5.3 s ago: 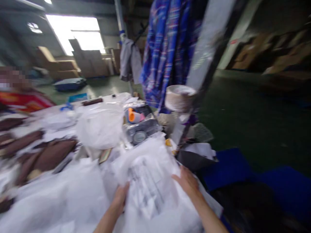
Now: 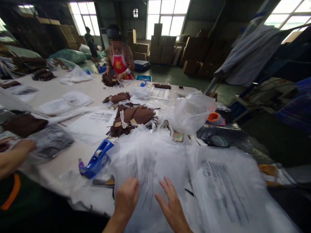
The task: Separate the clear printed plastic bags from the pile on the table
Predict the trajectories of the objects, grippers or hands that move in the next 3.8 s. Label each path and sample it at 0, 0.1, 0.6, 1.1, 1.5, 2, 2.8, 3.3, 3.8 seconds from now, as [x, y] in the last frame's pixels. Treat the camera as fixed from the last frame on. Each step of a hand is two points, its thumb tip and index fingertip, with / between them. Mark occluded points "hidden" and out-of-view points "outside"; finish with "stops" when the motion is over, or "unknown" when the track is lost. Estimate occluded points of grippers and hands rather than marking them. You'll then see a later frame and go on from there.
bunch of clear printed plastic bags: [145, 176] [144, 179] [149, 181] [149, 183] [155, 189] [148, 184] [145, 182] [150, 188] [162, 188]
left hand: [139, 184]/[140, 188] [152, 194]/[154, 197] [133, 173]/[138, 174] [136, 176]/[138, 179] [128, 179]/[131, 180] [131, 178]/[135, 178] [140, 192]/[140, 178] [150, 204]/[153, 184] [161, 204]/[166, 190]
right hand: [160, 194]/[161, 183] [157, 191]/[157, 185] [170, 176]/[159, 178] [171, 171]/[162, 183] [177, 167]/[173, 178] unknown

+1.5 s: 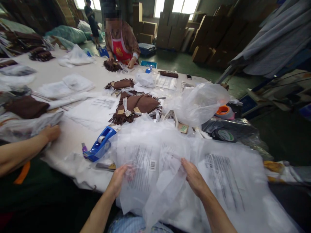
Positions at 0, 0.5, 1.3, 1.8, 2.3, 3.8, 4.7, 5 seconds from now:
bunch of clear printed plastic bags: [155, 176] [149, 171] [146, 169] [151, 175] [163, 176] [149, 166] [166, 173] [164, 173]
left hand: [129, 166]/[132, 166] [133, 165]/[136, 165] [140, 178]/[141, 165] [151, 189]/[154, 171] [162, 191]/[167, 178] [128, 171]/[129, 177] [156, 191]/[163, 185] [125, 181]/[121, 178]

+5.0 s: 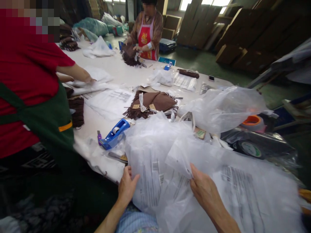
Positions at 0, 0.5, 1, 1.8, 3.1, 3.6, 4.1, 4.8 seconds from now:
bunch of clear printed plastic bags: [177, 175] [162, 167] [169, 166] [162, 158] hidden outside outside [267, 186]
bunch of clear printed plastic bags: hidden hidden hidden hidden [160, 149] [160, 149] [160, 149] [158, 160]
left hand: [135, 174]/[131, 169] [164, 178]/[170, 177] [134, 163]/[130, 157] [175, 176]/[180, 165] [160, 152]/[158, 149] [160, 150]/[157, 148] [156, 147]/[156, 148] [144, 165]/[141, 167]
right hand: [197, 177]/[184, 166] [178, 170]/[169, 161] [179, 163]/[175, 162] [178, 163]/[174, 159] unknown

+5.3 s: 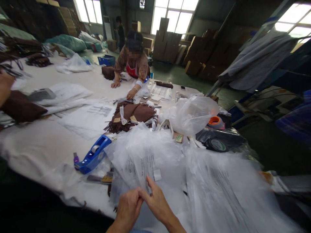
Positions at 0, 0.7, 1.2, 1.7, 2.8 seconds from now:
bunch of clear printed plastic bags: [143, 170] [144, 168] [162, 171] [156, 168] [150, 164]
left hand: [141, 194]/[141, 202] [158, 202]/[164, 203] [139, 174]/[136, 177] [155, 191]/[162, 180] [151, 189]/[148, 168]
right hand: [140, 189]/[146, 176] [154, 196]/[150, 182] [175, 178]/[169, 171] [154, 174]/[154, 171] [151, 186]/[145, 183]

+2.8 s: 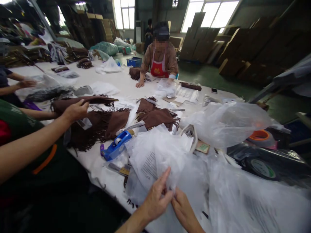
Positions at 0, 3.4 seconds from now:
bunch of clear printed plastic bags: [168, 167] [167, 158]
left hand: [168, 192]/[166, 170] [169, 175]/[170, 165]
right hand: [168, 190]/[161, 185] [165, 178]/[164, 169]

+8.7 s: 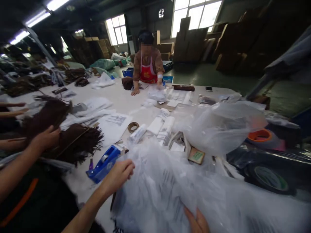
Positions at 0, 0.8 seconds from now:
bunch of clear printed plastic bags: [182, 184] [174, 161]
left hand: [136, 165]/[137, 172] [133, 177]/[131, 171]
right hand: [185, 204]/[182, 199] [186, 208]/[175, 186]

